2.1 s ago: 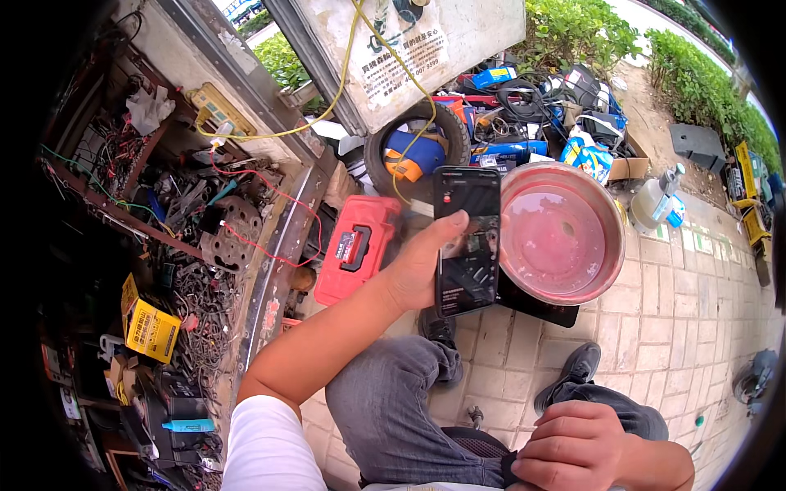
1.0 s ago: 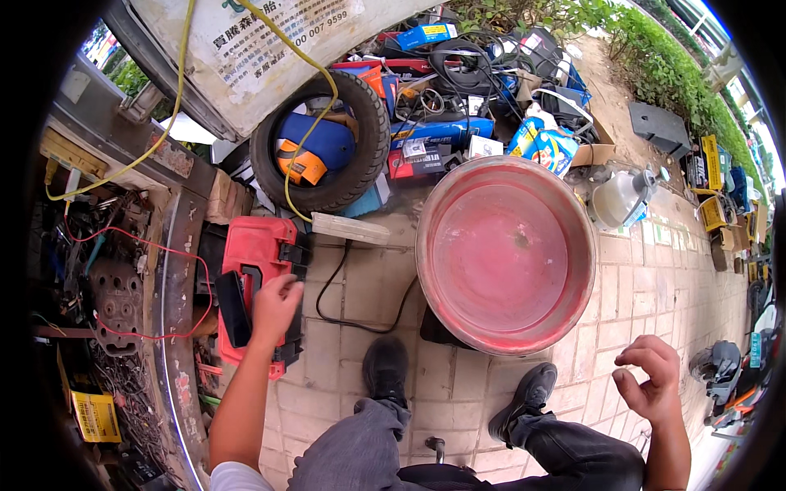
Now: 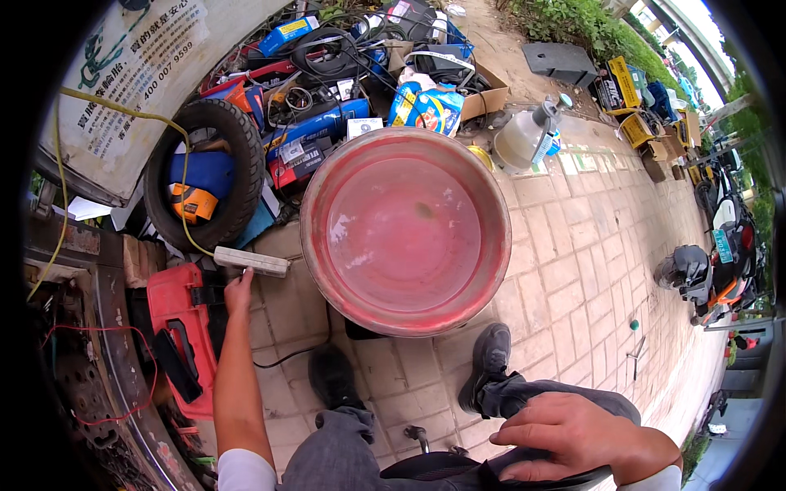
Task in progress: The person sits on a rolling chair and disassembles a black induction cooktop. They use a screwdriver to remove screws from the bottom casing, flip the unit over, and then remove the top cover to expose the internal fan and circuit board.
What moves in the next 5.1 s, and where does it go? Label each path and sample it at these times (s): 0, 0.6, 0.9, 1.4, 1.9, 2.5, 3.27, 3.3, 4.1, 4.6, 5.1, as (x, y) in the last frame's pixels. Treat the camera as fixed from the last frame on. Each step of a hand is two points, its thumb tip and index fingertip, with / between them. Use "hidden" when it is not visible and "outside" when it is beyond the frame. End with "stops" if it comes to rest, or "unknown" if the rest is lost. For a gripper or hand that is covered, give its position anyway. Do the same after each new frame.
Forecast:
red metal basin: (405, 231) (405, 231) (401, 231) (415, 224) (498, 215) (552, 261) (548, 269) (547, 269) (562, 264) stops
left hand: (248, 267)/(247, 277) (273, 226)/(280, 238) (279, 199)/(286, 215) (284, 189)/(295, 201) (371, 162)/(380, 175) (502, 200)/(499, 214) (516, 210)/(506, 222) (516, 211)/(506, 223) (305, 317)/(313, 320) (314, 323)/(321, 324) (339, 291)/(345, 291)
right hand: (503, 473)/(496, 441) (536, 220)/(532, 233) (504, 207)/(494, 226) (514, 201)/(504, 218) (583, 209)/(571, 222) (618, 272)/(610, 280) (602, 291)/(595, 302) (602, 291)/(595, 301) (523, 299)/(518, 293) unknown

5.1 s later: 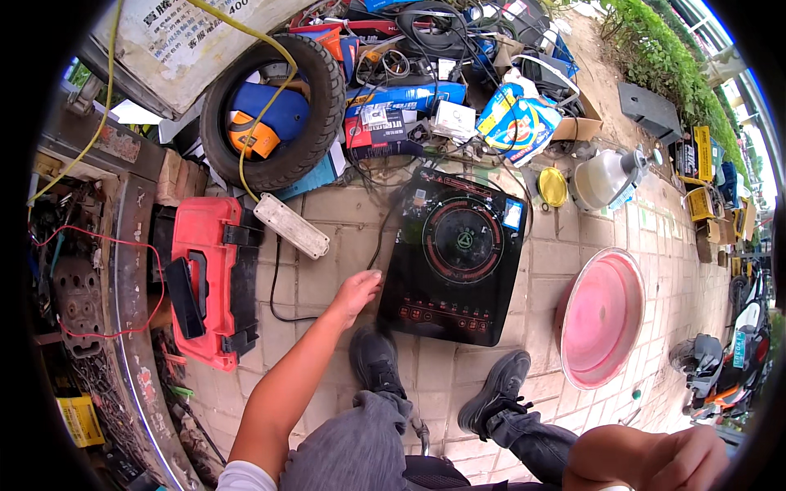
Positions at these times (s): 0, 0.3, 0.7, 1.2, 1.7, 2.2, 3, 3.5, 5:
black induction cooktop: (454, 257) (454, 255) (443, 258) (454, 258) (455, 263) (446, 257) (409, 221) (438, 239) (439, 265)
white power strip: (291, 226) (291, 226) (291, 226) (285, 227) (329, 201) stops
left hand: (377, 273)/(382, 274) (398, 252)/(401, 255) (395, 249)/(400, 255) (285, 243)/(286, 238) (355, 251)/(362, 255) (401, 254)/(404, 249) (395, 251)/(375, 206) (451, 297)/(433, 233) (412, 280)/(406, 262)

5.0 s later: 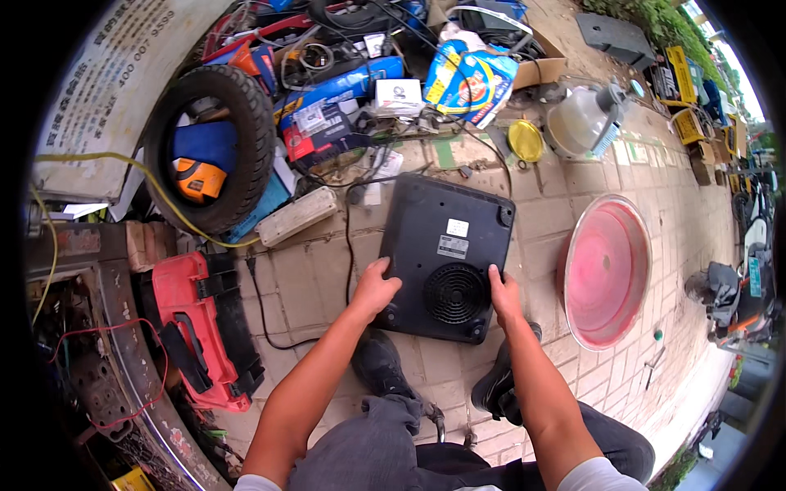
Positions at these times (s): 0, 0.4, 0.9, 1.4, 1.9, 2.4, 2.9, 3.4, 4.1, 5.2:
black induction cooktop: (443, 258) (445, 279) (451, 268) stops
yellow and black screwdriver: hidden hidden hidden hidden hidden hidden hidden (198, 389) (558, 451) (397, 340)
left hand: (413, 284)/(405, 264) (392, 330)/(393, 313) (160, 410)/(166, 395) unknown
right hand: (496, 271)/(496, 277) (552, 302)/(550, 290) (541, 375)/(537, 354) outside (379, 481)/(377, 467) (414, 411)/(429, 399) (407, 419)/(421, 405) (344, 396)/(352, 381) (553, 474)/(587, 427) (398, 350)/(405, 341)

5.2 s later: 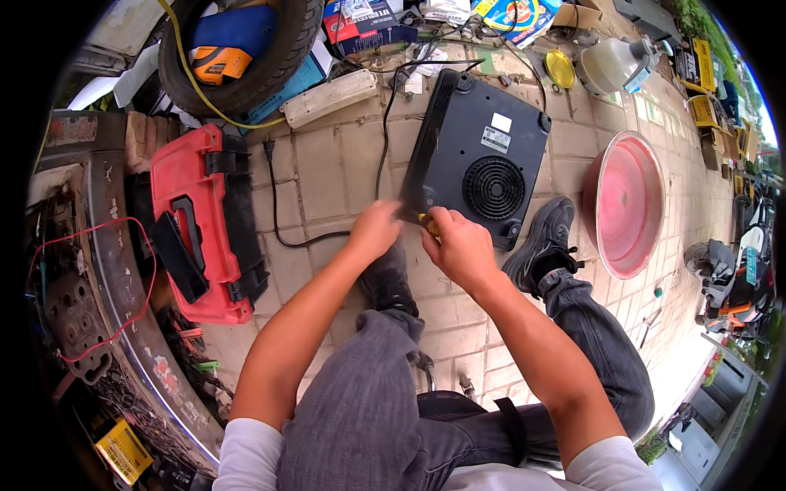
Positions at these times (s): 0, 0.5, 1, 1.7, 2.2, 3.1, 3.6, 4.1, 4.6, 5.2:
yellow and black screwdriver: (426, 221) (422, 212) hidden hidden hidden hidden (407, 209) (414, 213) (424, 216) (544, 254)
left hand: (398, 223)/(397, 206) (382, 210)/(370, 200) (379, 213)/(379, 200) (405, 221)/(402, 217) (409, 223)/(403, 217) (415, 221)/(413, 217) (408, 222)/(407, 203) (411, 222)/(409, 204) (414, 221)/(410, 208) (326, 188)/(322, 183)
right hand: (427, 232)/(436, 222) (419, 217)/(430, 216) (414, 224)/(424, 216) (397, 229)/(413, 213) (407, 233)/(416, 217) (412, 229)/(413, 213) (417, 223)/(414, 208) (432, 227)/(423, 211) (440, 231)/(436, 215) (552, 258)/(557, 250)

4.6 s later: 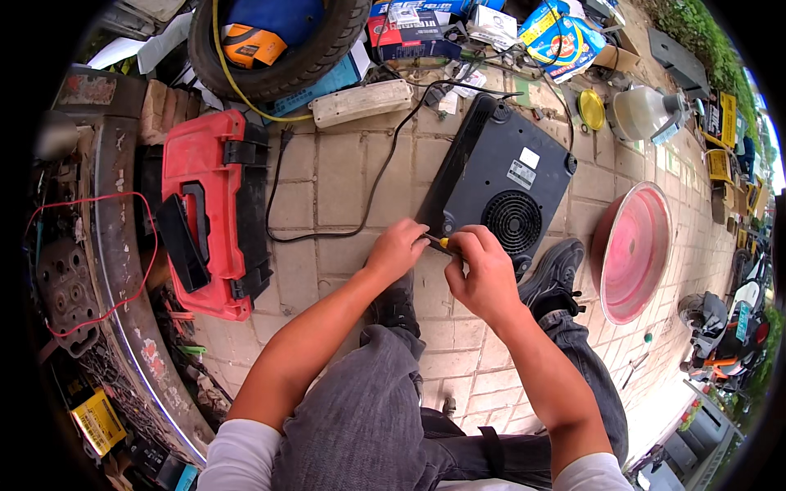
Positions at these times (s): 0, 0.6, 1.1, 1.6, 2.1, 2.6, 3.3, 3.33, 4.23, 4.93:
yellow and black screwdriver: (443, 243) (550, 293) (537, 292) (536, 291) (535, 289) (533, 289) (540, 287) stops
left hand: (428, 241)/(425, 228) (343, 192)/(339, 186) (361, 202)/(354, 190) (379, 215)/(373, 200) (389, 217)/(386, 204) (392, 216)/(388, 204) (405, 222)/(400, 209) stops
right hand: (457, 260)/(456, 244) (557, 298)/(563, 291) (543, 299)/(550, 295) (539, 294)/(546, 288) (534, 303)/(535, 287) (533, 305)/(536, 288) (548, 290)/(550, 281) (547, 291)/(549, 280) (549, 293)/(549, 283) (548, 295)/(550, 287)

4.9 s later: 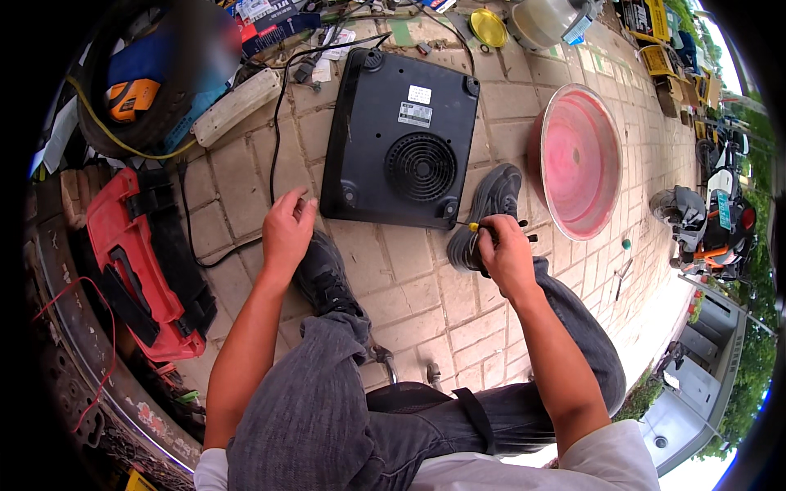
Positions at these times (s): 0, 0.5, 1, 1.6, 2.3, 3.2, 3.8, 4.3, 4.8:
yellow and black screwdriver: (475, 227) (470, 229) (471, 230) (457, 225) (414, 50) (376, 47) (378, 48) (383, 50) (374, 51)
left hand: (312, 202)/(305, 190) (314, 203)/(306, 191) (314, 204)/(306, 193) (365, 236)/(368, 207) (256, 202)/(251, 201) (273, 198)/(264, 191) (278, 193)/(270, 186) stops
right hand: (485, 233)/(485, 224) (482, 243)/(477, 223) (482, 241)/(480, 226) (486, 239)/(484, 220) (426, 52)/(434, 41) (369, 44)/(385, 41) (386, 36)/(381, 36) (380, 43)/(390, 39) (374, 38)/(386, 39)

